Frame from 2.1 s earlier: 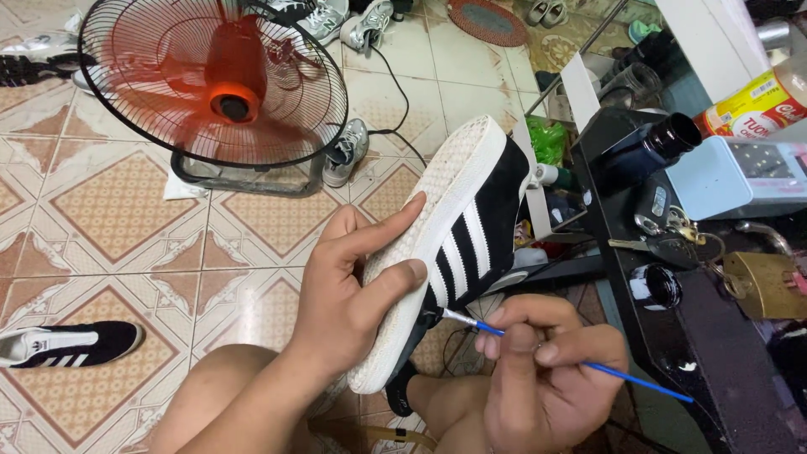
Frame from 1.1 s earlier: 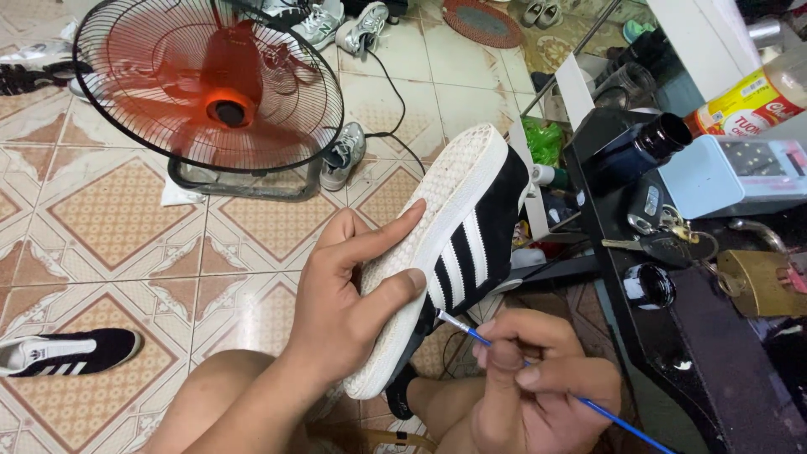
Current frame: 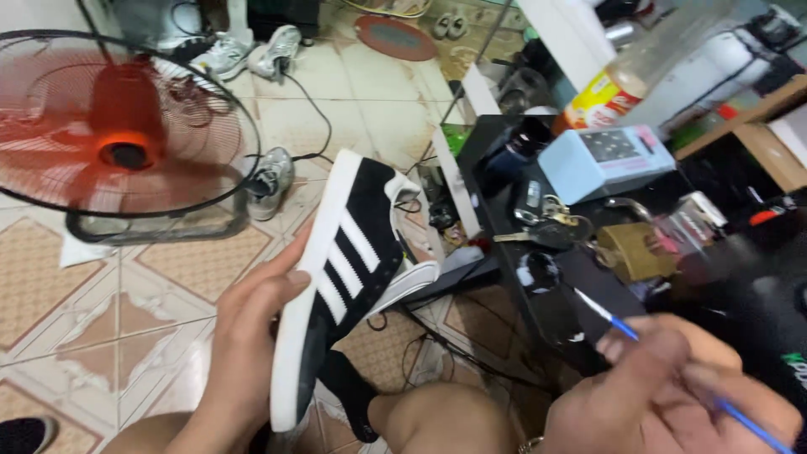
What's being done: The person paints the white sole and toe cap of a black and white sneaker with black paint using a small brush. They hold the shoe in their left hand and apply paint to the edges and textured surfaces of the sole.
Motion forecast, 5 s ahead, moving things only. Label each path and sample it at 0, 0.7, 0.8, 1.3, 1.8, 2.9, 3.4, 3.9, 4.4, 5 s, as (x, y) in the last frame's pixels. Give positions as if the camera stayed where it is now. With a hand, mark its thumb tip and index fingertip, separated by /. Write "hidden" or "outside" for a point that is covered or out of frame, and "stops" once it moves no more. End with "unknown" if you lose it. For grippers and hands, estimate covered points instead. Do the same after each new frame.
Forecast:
black sneaker with white stripes: (338, 280) (357, 287) (356, 285) (359, 275) (355, 271) (349, 270) (350, 286) (353, 293) (355, 291) (350, 286)
small blue paintbrush: (681, 371) (684, 332) (698, 340) (585, 362) (468, 372) (460, 385) (685, 369) (675, 341) (682, 357) (470, 383)
left hand: (297, 282)/(319, 231) (313, 288)/(337, 250) (314, 286)/(342, 246) (319, 286)/(334, 236) (318, 287)/(326, 230) (304, 284)/(321, 231) (307, 292)/(326, 246) (315, 296)/(334, 253) (317, 295)/(340, 250) (316, 293)/(327, 244)
right hand: (659, 345)/(685, 377) (620, 282)/(656, 305) (631, 282)/(675, 305) (603, 359)/(594, 358) (427, 343)/(469, 359) (405, 348)/(447, 366) (668, 351)/(661, 365) (610, 288)/(651, 310) (639, 321)/(653, 344) (422, 360)/(460, 368)

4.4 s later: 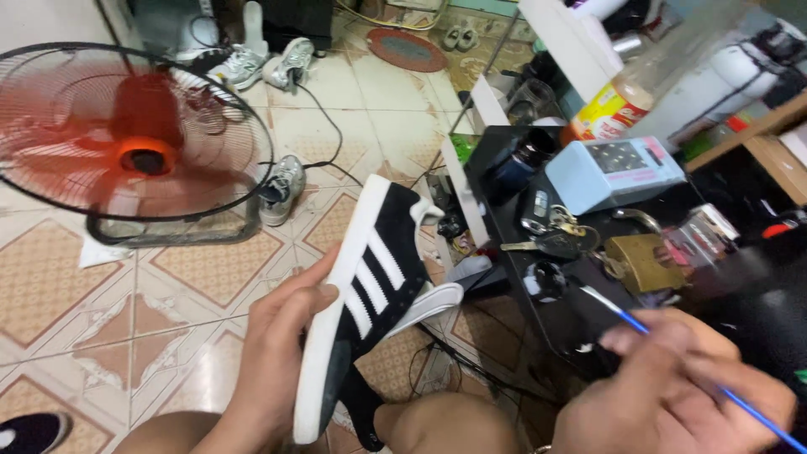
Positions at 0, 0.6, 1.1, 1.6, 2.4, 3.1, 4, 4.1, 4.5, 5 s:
small blue paintbrush: (691, 368) (476, 389) (456, 382) (452, 387) (457, 383) (457, 408) (682, 358) (685, 357) (656, 379) (475, 385)
right hand: (648, 331)/(662, 355) (428, 365)/(466, 374) (403, 362)/(444, 373) (401, 365)/(442, 373) (398, 352)/(435, 364) (402, 381)/(444, 393) (615, 301)/(651, 330) (618, 298)/(655, 327) (644, 350)/(642, 374) (424, 356)/(465, 370)

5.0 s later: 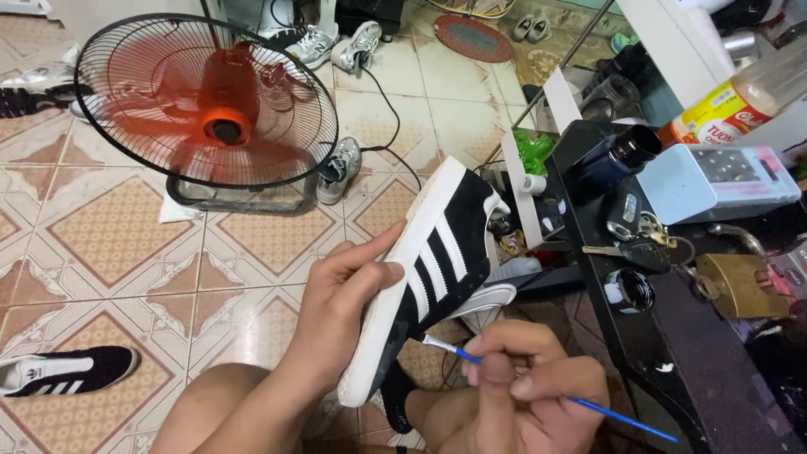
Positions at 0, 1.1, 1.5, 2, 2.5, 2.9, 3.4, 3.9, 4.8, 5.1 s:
black sneaker with white stripes: (421, 274) (423, 275) (421, 274) (418, 273) (410, 290) (418, 296) (425, 281) (424, 276) stops
small blue paintbrush: (545, 388) (529, 385) (530, 391) (543, 400) outside (803, 398) (689, 414) (525, 386) (520, 393) (529, 392)
left hand: (393, 273)/(406, 231) (389, 272)/(407, 231) (387, 270)/(410, 231) (383, 265)/(419, 231) (377, 272)/(419, 250) (384, 275)/(426, 261) (387, 264)/(433, 248) (386, 262)/(431, 232) (387, 264)/(435, 230) (385, 263)/(426, 233)
right hand: (491, 350)/(533, 371) (475, 348)/(517, 368) (475, 348)/(516, 372) (491, 357)/(534, 383) (762, 348)/(801, 393) (725, 326)/(776, 361) (682, 396)/(672, 405) (476, 348)/(514, 371) (469, 346)/(508, 376) (482, 343)/(518, 378)

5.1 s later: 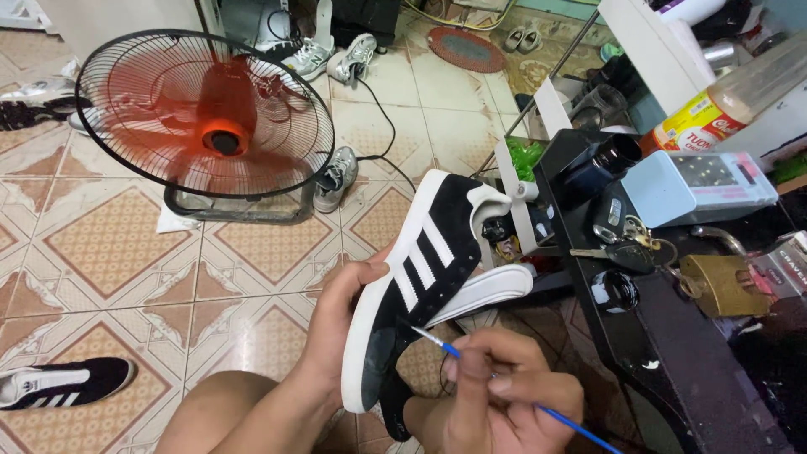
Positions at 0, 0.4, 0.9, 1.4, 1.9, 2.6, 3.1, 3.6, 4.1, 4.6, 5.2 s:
black sneaker with white stripes: (416, 277) (415, 276) (412, 277) (416, 294) (414, 289) (416, 279) (415, 274) (404, 275) (408, 274) (406, 292) (406, 280)
small blue paintbrush: (513, 388) (507, 389) (606, 409) (782, 387) (769, 399) (504, 398) (499, 394) (484, 404) (507, 412) (769, 401) (755, 399)
left hand: (375, 267)/(415, 238) (374, 266)/(418, 240) (369, 266)/(413, 237) (378, 278)/(421, 263) (375, 271)/(420, 252) (375, 267)/(419, 248) (374, 263)/(414, 258) (360, 266)/(401, 267) (359, 267)/(411, 274) (366, 275)/(418, 278) (366, 266)/(413, 253)
right hand: (468, 343)/(503, 375) (459, 344)/(500, 371) (611, 364)/(629, 400) (701, 321)/(756, 353) (710, 347)/(751, 381) (468, 354)/(501, 379) (467, 353)/(497, 381) (448, 361)/(486, 382) (487, 367)/(522, 387) (704, 324)/(750, 361) (728, 353)/(737, 381)

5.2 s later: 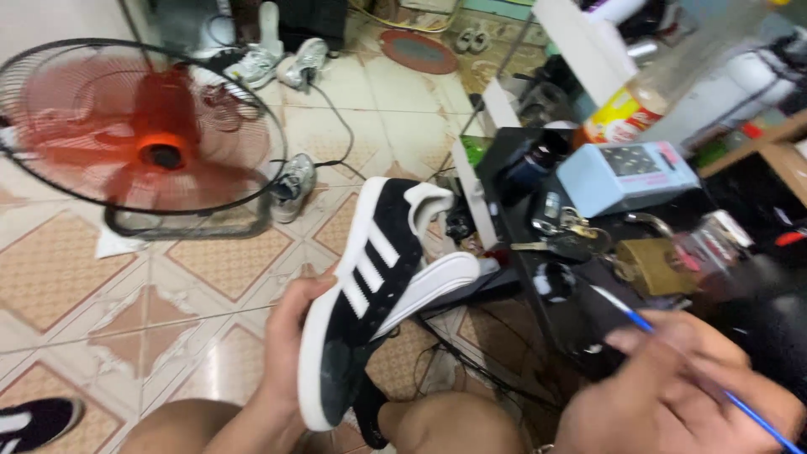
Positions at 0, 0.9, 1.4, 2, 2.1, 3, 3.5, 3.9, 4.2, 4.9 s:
black sneaker with white stripes: (368, 288) (380, 276) (370, 277) (370, 279) (372, 277) (378, 295) (378, 289) (373, 279) (364, 274) (363, 275)
small blue paintbrush: (694, 375) (442, 397) (441, 402) (446, 410) (438, 401) (712, 361) (727, 372) (545, 391) (473, 380) (455, 384)
left hand: (326, 278)/(374, 260) (325, 275)/(360, 281) (316, 272)/(359, 277) (320, 278)/(366, 282) (319, 276)/(365, 279) (331, 295)/(360, 252) (337, 291)/(359, 246) (332, 281)/(346, 240) (327, 276)/(339, 235) (325, 276)/(339, 237)
right hand: (668, 333)/(677, 358) (416, 370)/(450, 386) (412, 372)/(447, 389) (423, 378)/(454, 396) (409, 379)/(445, 394) (647, 300)/(684, 330) (674, 314)/(714, 346) (525, 378)/(545, 375) (433, 361)/(471, 368) (410, 364)/(449, 375)

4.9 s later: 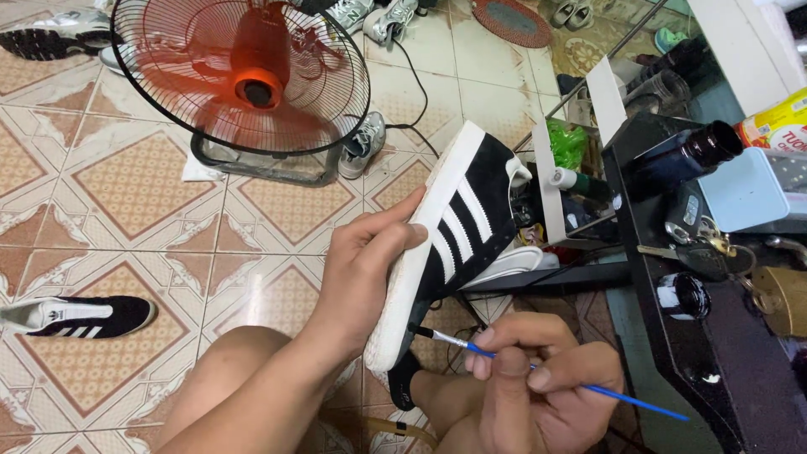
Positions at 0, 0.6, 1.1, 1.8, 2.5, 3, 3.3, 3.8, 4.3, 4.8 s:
black sneaker with white stripes: (449, 240) (451, 240) (453, 241) (450, 244) (452, 271) (456, 272) (459, 263) (460, 252) stops
small blue paintbrush: (549, 373) (552, 373) (556, 373) (555, 382) outside outside (791, 440) (575, 382) stops
left hand: (414, 232)/(427, 195) (417, 235)/(429, 197) (417, 237)/(429, 198) (415, 232)/(435, 198) (420, 255)/(435, 218) (424, 260)/(440, 221) (431, 256)/(444, 213) (430, 249)/(438, 203) stops
right hand: (500, 342)/(541, 362) (500, 343)/(540, 366) (503, 342)/(546, 369) (501, 349)/(537, 373) outside (797, 334)/outside (794, 401)/(761, 417) (530, 349)/(570, 368) (512, 347)/(553, 364) (514, 347)/(557, 365)

